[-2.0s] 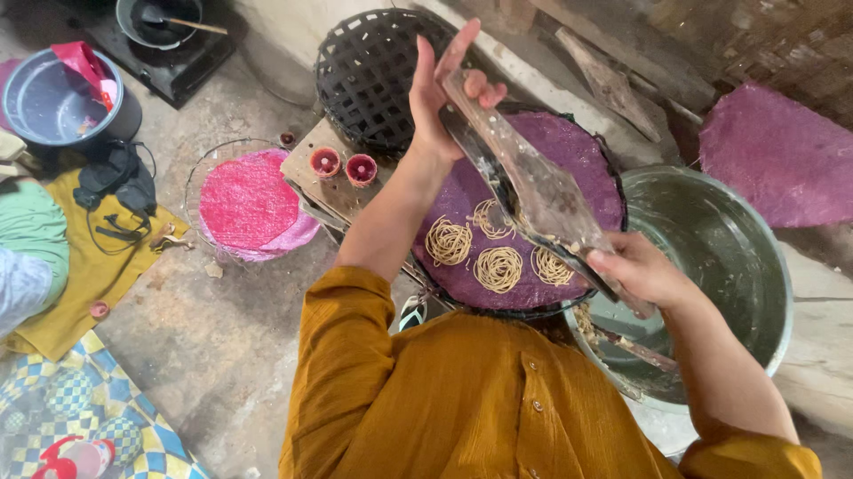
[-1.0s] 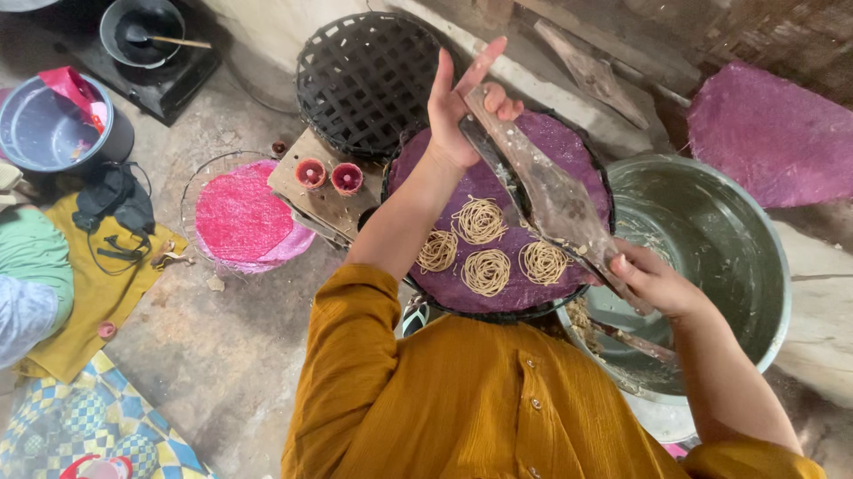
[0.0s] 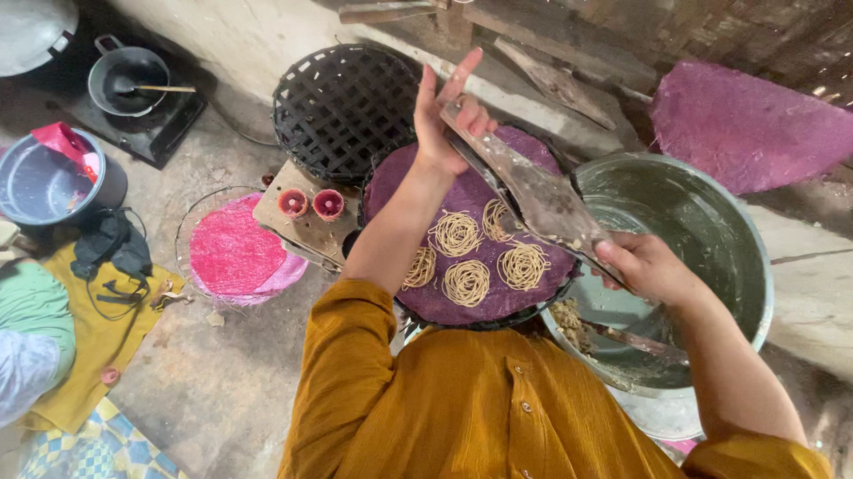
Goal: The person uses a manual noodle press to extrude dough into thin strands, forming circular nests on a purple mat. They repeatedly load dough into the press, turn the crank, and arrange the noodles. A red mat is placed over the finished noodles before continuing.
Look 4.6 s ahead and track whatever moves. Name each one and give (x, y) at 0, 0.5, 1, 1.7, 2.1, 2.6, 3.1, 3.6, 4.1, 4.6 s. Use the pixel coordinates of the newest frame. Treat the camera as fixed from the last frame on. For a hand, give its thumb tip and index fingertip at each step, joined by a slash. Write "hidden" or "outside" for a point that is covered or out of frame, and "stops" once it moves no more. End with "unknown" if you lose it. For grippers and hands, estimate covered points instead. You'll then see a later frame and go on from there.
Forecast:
wooden press plunger with white peg: (540, 200) (525, 198) (567, 198) (594, 195) (596, 207) (567, 218) (600, 232) (701, 222) (637, 297) (632, 279)
dark wooden press barrel with handles: (507, 200) (491, 196) (534, 196) (566, 195) (567, 210) (548, 225) (578, 239) (674, 224) (624, 312) (619, 296)
left hand: (422, 60)/(483, 45) (403, 72)/(460, 53) (456, 51)/(518, 36) (487, 58)/(543, 45) (480, 70)/(542, 60) (462, 83)/(515, 83) (518, 82)/(573, 78) (543, 138)/(584, 146) (396, 180)/(406, 169) (439, 187)/(434, 191)
right hand: (598, 245)/(595, 264) (576, 246)/(572, 246) (622, 245)/(602, 260) (654, 240)/(652, 245) (656, 257)/(657, 253) (621, 264)/(614, 268) (647, 282)/(637, 285) (721, 319)/(678, 296) (639, 363)/(633, 370) (637, 346)/(633, 351)

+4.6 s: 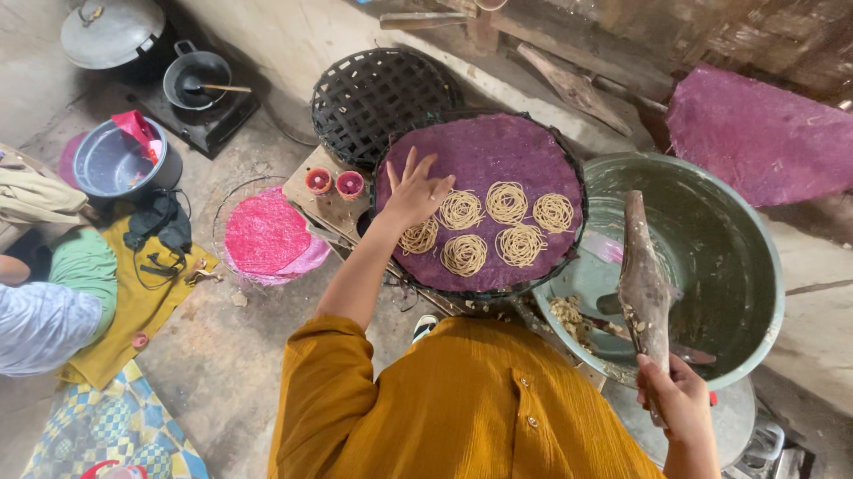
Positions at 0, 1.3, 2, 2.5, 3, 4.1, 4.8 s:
left hand: (454, 179)/(451, 186) (439, 181)/(431, 200) (435, 222)/(429, 219) (433, 204)/(434, 204) (423, 218)/(434, 217) (413, 219)/(431, 215) (410, 215)/(426, 213)

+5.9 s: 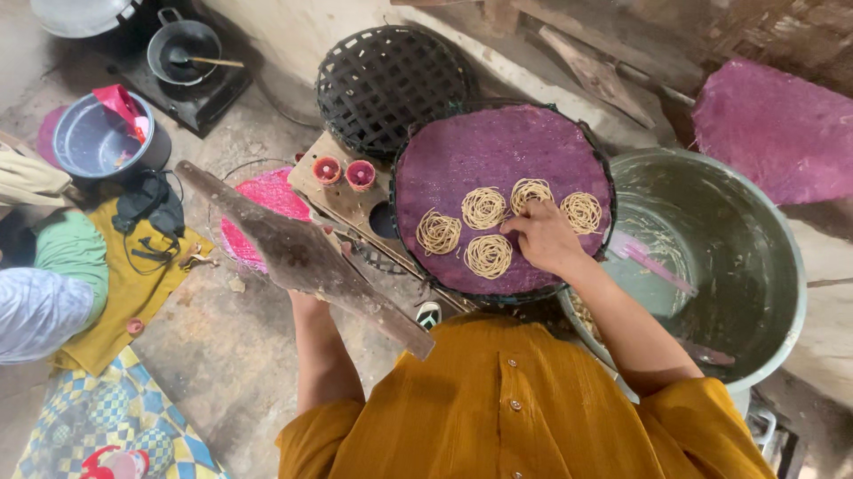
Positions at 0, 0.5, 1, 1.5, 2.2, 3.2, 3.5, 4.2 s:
wooden press plunger with white peg: (304, 257) (315, 253) (319, 252) (333, 248) (348, 249) (404, 211) (534, 171) (725, 277)
dark wooden press barrel with handles: hidden hidden hidden hidden hidden hidden (509, 195) (665, 285)
left hand: (320, 242)/(310, 220) (342, 245)/(327, 216) (352, 249)/(332, 215) (364, 254)/(338, 215) (381, 253)/(360, 215) (436, 237)/(421, 191) (525, 208)/(521, 186) (631, 286)/(637, 274)
right hand: (522, 234)/(503, 228) (533, 221)/(514, 209) (531, 221)/(515, 212) (532, 212)/(518, 199) (450, 202)/(429, 197) (809, 347)/(823, 346) (758, 359)/(723, 348) (710, 286)/(772, 266)

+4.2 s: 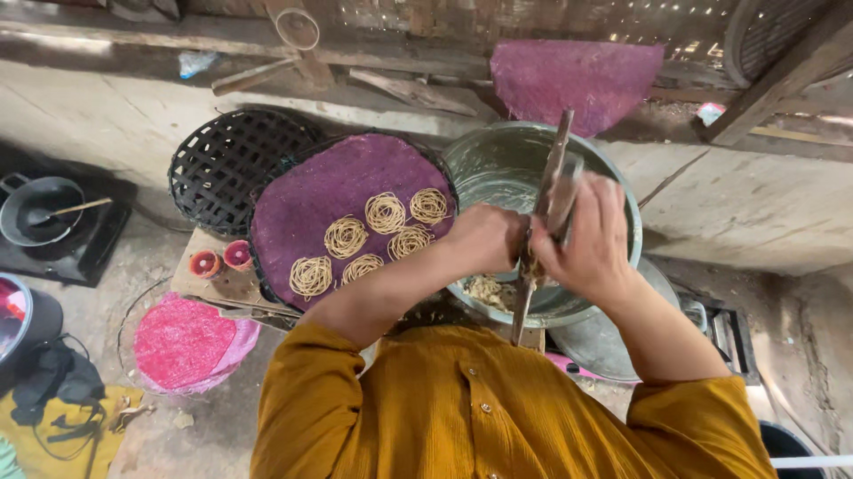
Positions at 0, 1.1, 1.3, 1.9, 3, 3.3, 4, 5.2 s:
wooden press plunger with white peg: (560, 206) (632, 235) (526, 225) (447, 273) (432, 269) (403, 240) (396, 265) (396, 271)
dark wooden press barrel with handles: (536, 233) (470, 230) (397, 212) (342, 229) (317, 228) (282, 231) (292, 276) (310, 286)
wooden-handled dough knife: (539, 278) (539, 278) (539, 278) (539, 278) (539, 278) (532, 287) (540, 291) (531, 298)
left hand: (512, 246)/(513, 234) (490, 241)/(498, 201) (442, 235)/(443, 207) (383, 255)/(385, 233) (368, 254)/(366, 223) (337, 249)/(329, 220) (331, 272)/(318, 246) (341, 266)/(334, 245)
right hand: (539, 218)/(564, 183) (711, 260)/(739, 263) (573, 265)/(598, 248) (486, 336)/(493, 289) (534, 249)/(541, 205) (528, 298)/(531, 286) (556, 298)/(548, 292) (546, 305)/(534, 297)

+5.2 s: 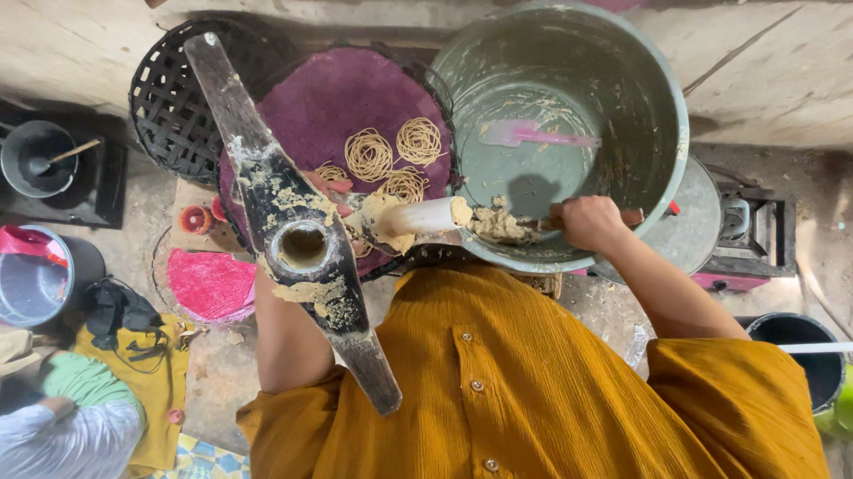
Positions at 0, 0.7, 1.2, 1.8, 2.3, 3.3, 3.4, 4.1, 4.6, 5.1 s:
wooden press plunger with white peg: (393, 220) (399, 213) (444, 195) (533, 191) (520, 155) (539, 171) (540, 168) (574, 148) (576, 161) (566, 172)
dark wooden press barrel with handles: (301, 247) (316, 230) (379, 154) (499, 134) (468, 89) (483, 91) (482, 90) (524, 100) (530, 97) (529, 110)
wooden-handled dough knife: (549, 222) (569, 205) (644, 161) (587, 106) (647, 25) (623, 13) (612, 35) (593, 125) (609, 121) (646, 119)
lump of pale dough: (500, 224) (509, 216) (584, 162) (449, 268) (454, 101) (463, 100) (458, 105) (492, 128) (506, 119) (506, 159)
left hand: (332, 222)/(320, 198) (348, 214)/(337, 184) (407, 173)/(391, 141) (491, 159)/(492, 115) (465, 111)/(458, 95) (502, 96)/(500, 80) (501, 95)/(504, 79) (520, 115)/(509, 95) (523, 119)/(517, 96) (521, 135)/(516, 106)
right hand: (566, 224)/(554, 215) (588, 211)/(584, 199) (712, 199)/(701, 167) (634, 100)/(607, 74) (703, 31)/outside (682, 20)/outside (645, 67)/(668, 12) (607, 148)/(628, 126) (625, 145)/(647, 125) (701, 134)/(717, 103)

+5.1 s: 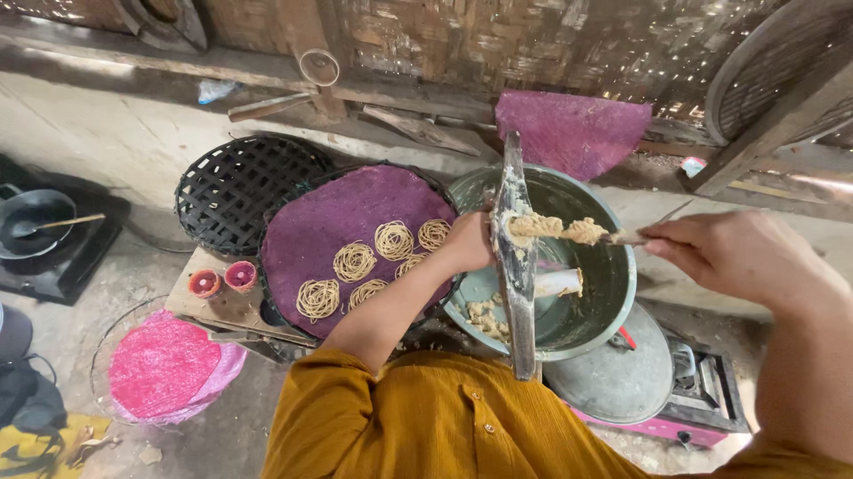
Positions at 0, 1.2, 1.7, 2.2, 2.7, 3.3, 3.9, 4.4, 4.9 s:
wooden press plunger with white peg: (544, 285) (528, 289) (525, 292) (521, 284) (495, 265) (474, 216) (510, 185) (501, 178) (498, 184)
dark wooden press barrel with handles: (514, 233) (496, 221) (489, 213) (486, 212) (428, 176) (374, 157) (433, 210) (435, 229) (430, 237)
wooden-handled dough knife: (606, 237) (570, 259) (569, 272) (575, 262) (585, 230) (566, 276) (542, 260) (521, 260) (527, 261)
lump of pale dough: (522, 228) (498, 219) (490, 209) (486, 210) (428, 175) (374, 155) (434, 210) (436, 229) (432, 238)
left hand: (508, 251)/(504, 230) (500, 236)/(499, 217) (496, 227)/(496, 206) (492, 236)/(489, 207) (461, 214)/(470, 188) (417, 179)/(407, 145) (414, 172)/(441, 155) (480, 217)/(463, 191) (474, 223)/(455, 195)
right hand: (646, 250)/(652, 233) (600, 280)/(607, 259) (593, 280)/(603, 260) (595, 276)/(604, 258) (605, 247)/(614, 229) (592, 295)/(598, 278) (552, 290)/(557, 281) (532, 288)/(537, 279) (535, 288)/(542, 278)

